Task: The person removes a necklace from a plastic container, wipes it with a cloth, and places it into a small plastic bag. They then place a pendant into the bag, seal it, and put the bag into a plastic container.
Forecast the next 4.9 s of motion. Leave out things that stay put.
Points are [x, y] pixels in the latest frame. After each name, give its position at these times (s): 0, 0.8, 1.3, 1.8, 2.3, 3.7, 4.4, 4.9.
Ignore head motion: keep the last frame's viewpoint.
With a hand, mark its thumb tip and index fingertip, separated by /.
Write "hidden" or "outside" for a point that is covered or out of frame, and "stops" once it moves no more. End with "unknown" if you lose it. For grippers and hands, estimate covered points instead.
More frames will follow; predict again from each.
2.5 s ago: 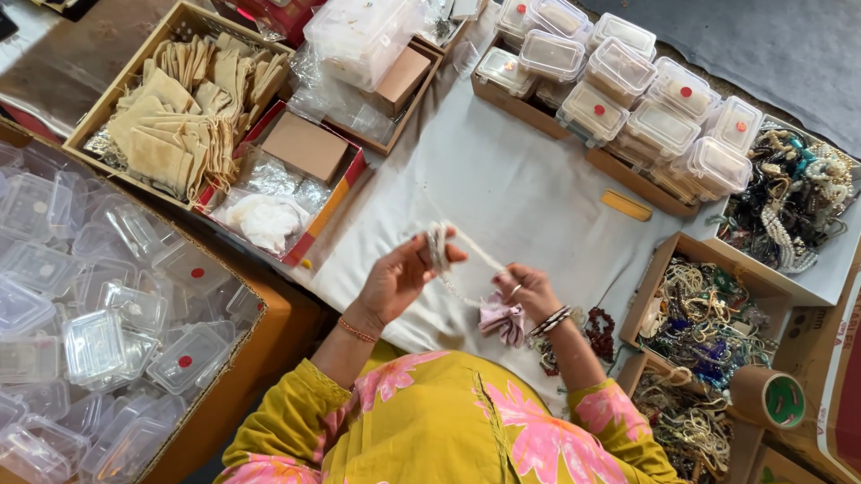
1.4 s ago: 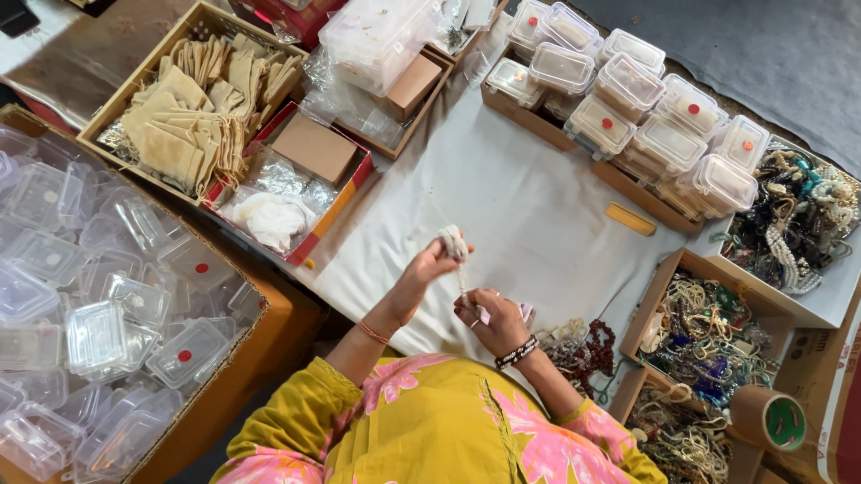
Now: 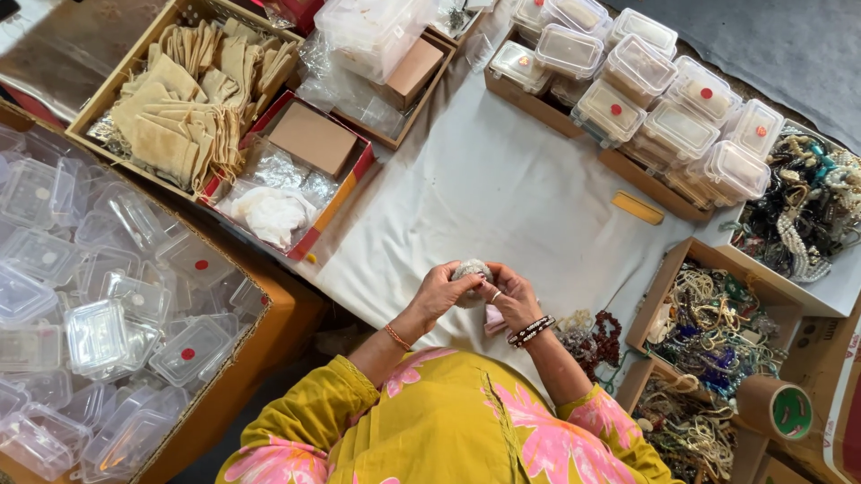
white bead necklace: [470, 281] [450, 258] [499, 287] [507, 301] [532, 285] [499, 291] stops
crumpled white cloth wad: [270, 212] [270, 212] [270, 212] [270, 212] [270, 212] [270, 212] [270, 212] [298, 213]
left hand: [477, 276]/[483, 276] [433, 227]/[464, 227] [481, 259]/[482, 243] [469, 272]/[475, 269] [413, 261]/[418, 254] [315, 214]/[309, 203] [255, 194]/[250, 194] [337, 219]/[338, 214]
right hand: [481, 282]/[476, 267] [495, 262]/[496, 242] [522, 260]/[493, 258] [523, 268]/[495, 270] [540, 258]/[522, 259] [507, 263]/[492, 265] stops

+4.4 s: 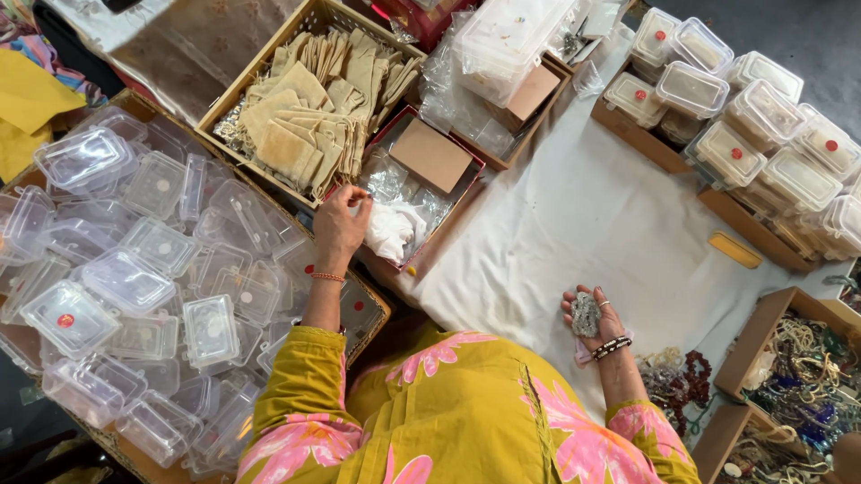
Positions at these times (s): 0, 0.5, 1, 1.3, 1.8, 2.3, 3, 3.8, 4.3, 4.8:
white bead necklace: [585, 313] [586, 313] [584, 312] [585, 313] [582, 318] [579, 321] [581, 322] [561, 309] [547, 310] [549, 308]
small clear plastic bag: hidden hidden hidden hidden hidden [435, 77] [427, 69] [538, 261] [533, 265] [523, 260]
crumpled white cloth wad: [390, 230] [427, 226] [427, 227] [414, 222] [396, 225] stops
left hand: [369, 199]/[363, 199] [445, 232]/[445, 227] [453, 239]/[439, 216] [433, 245]/[431, 224] [427, 153]/[427, 146] [427, 81]/[433, 84] [411, 89]/[411, 68] [513, 261]/[523, 243] [524, 277]/[517, 241] [496, 244]/[493, 242]
right hand: [597, 289]/[579, 288] [599, 287]/[581, 286] [596, 287]/[578, 286] [598, 286]/[580, 286] [596, 292]/[578, 290] [593, 296]/[575, 295] [594, 296]/[576, 295] [581, 283]/[551, 279] [546, 284]/[543, 279] [550, 283]/[543, 280]

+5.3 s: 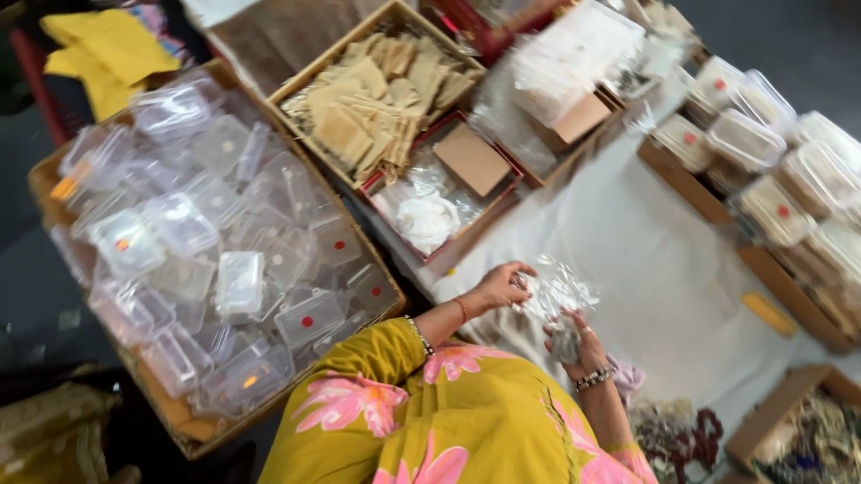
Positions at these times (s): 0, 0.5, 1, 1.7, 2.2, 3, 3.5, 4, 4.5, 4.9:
white bead necklace: [565, 340] [576, 352] [579, 350] [578, 329] [554, 324] [571, 354] [571, 349] [569, 347] [568, 343] [554, 334]
small clear plastic bag: [557, 292] [562, 310] [563, 302] [542, 284] [531, 286] [524, 272] [515, 244] [495, 248] [498, 249] [502, 246]
left hand: [527, 295]/[535, 273] [531, 306]/[543, 287] [531, 281]/[536, 263] [517, 308]/[526, 274] [504, 308]/[521, 273] [510, 286]/[533, 267] [523, 281]/[543, 257] [509, 279]/[515, 262] [519, 289]/[513, 259] [521, 289]/[515, 258]
right hand: [574, 314]/[562, 310] [582, 321]/[573, 318] [581, 318]/[576, 316] [587, 302]/[588, 302] [556, 301]/[555, 293] [580, 330]/[575, 328] [584, 328]/[575, 325] [582, 326]/[574, 322] [585, 325]/[575, 321] [563, 316]/[558, 310]

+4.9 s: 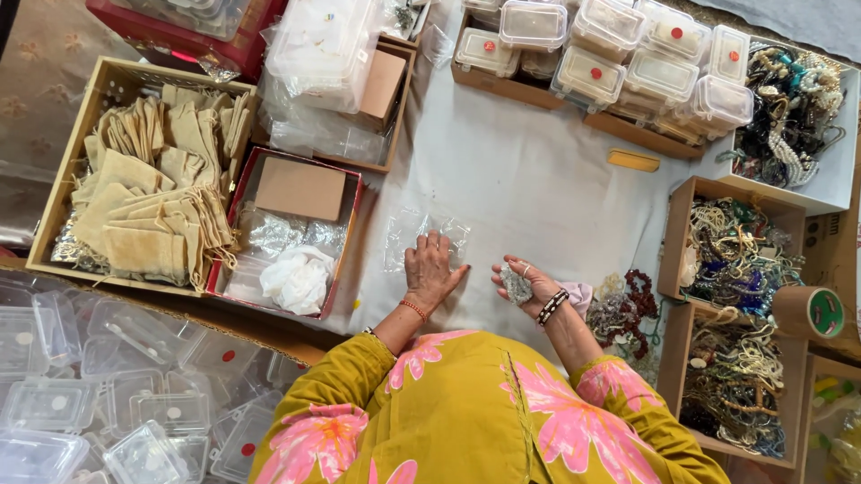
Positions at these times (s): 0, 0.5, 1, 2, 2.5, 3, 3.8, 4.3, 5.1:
white bead necklace: [517, 282] [519, 288] [518, 290] [485, 270] [471, 258] [478, 265] [477, 271] [481, 276] [480, 279]
small clear plastic bag: [425, 239] [420, 232] [423, 231] [441, 242] [443, 244] [478, 265] [477, 242] [475, 253] [479, 251]
left hand: [466, 267]/[444, 243] [445, 260]/[462, 242] [441, 254]/[442, 243] [462, 276]/[475, 245] [461, 278]/[474, 239] [463, 272]/[495, 247] [472, 273]/[477, 255] [452, 239]/[457, 233] [460, 251]/[464, 249]
right hand: [515, 262]/[507, 257] [517, 266]/[506, 263] [517, 267]/[505, 264] [488, 259]/[476, 248] [498, 259]/[485, 249] [504, 280]/[504, 240] [508, 258]/[498, 249] [498, 274]/[492, 263] [500, 275]/[495, 266]

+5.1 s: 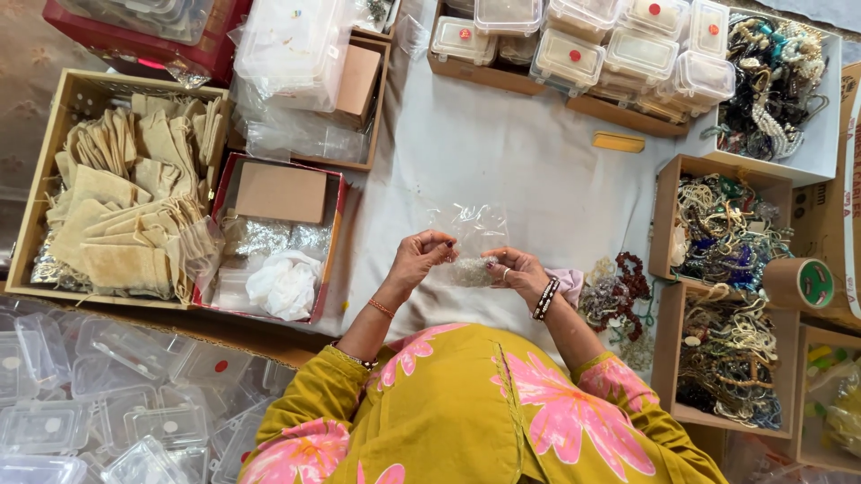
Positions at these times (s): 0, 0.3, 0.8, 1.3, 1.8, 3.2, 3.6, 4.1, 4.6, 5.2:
small clear plastic bag: [467, 242] [456, 253] [465, 237] [463, 243] [462, 241] [477, 224] [476, 247] [474, 243] [475, 245] [471, 234]
left hand: [447, 243]/[452, 241] [429, 226]/[437, 224] [464, 297]/[467, 271] [461, 298]/[472, 266] [463, 293]/[474, 264] [464, 249]/[468, 246] [479, 243]/[483, 206] [477, 251]/[479, 210] [484, 255]/[483, 212] [474, 262]/[476, 219]
right hand: [490, 265]/[484, 256] [493, 269]/[486, 267] [457, 266]/[451, 233] [469, 217]/[473, 189] [477, 264]/[472, 231] [507, 256]/[517, 229] stops

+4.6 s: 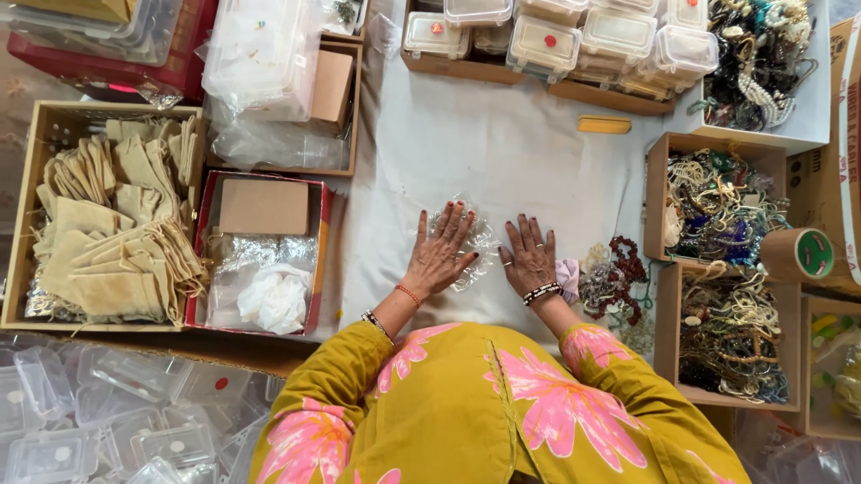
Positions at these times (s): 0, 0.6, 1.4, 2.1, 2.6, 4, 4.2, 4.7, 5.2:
white bead necklace: hidden hidden [454, 223] [465, 268] [467, 274] [471, 270] [470, 269] [458, 250] [464, 259]
small clear plastic bag: [465, 245] [462, 234] [453, 229] [459, 240] [464, 246] [468, 265] [467, 266] [454, 246] [464, 257]
left hand: [476, 255]/[471, 212] [467, 262]/[466, 219] [453, 252]/[458, 246] [447, 262]/[454, 248] [448, 254]/[457, 250] [446, 280]/[451, 225] [446, 267]/[451, 254] [431, 246]/[430, 247] [439, 249]/[438, 248]
right hand: [501, 249]/[509, 222] [500, 250]/[507, 223] [500, 249]/[510, 221] [486, 250]/[475, 245] [486, 257]/[476, 243] [494, 258]/[484, 253] [492, 258]/[480, 253] [491, 251]/[480, 231] [489, 248]/[487, 246]

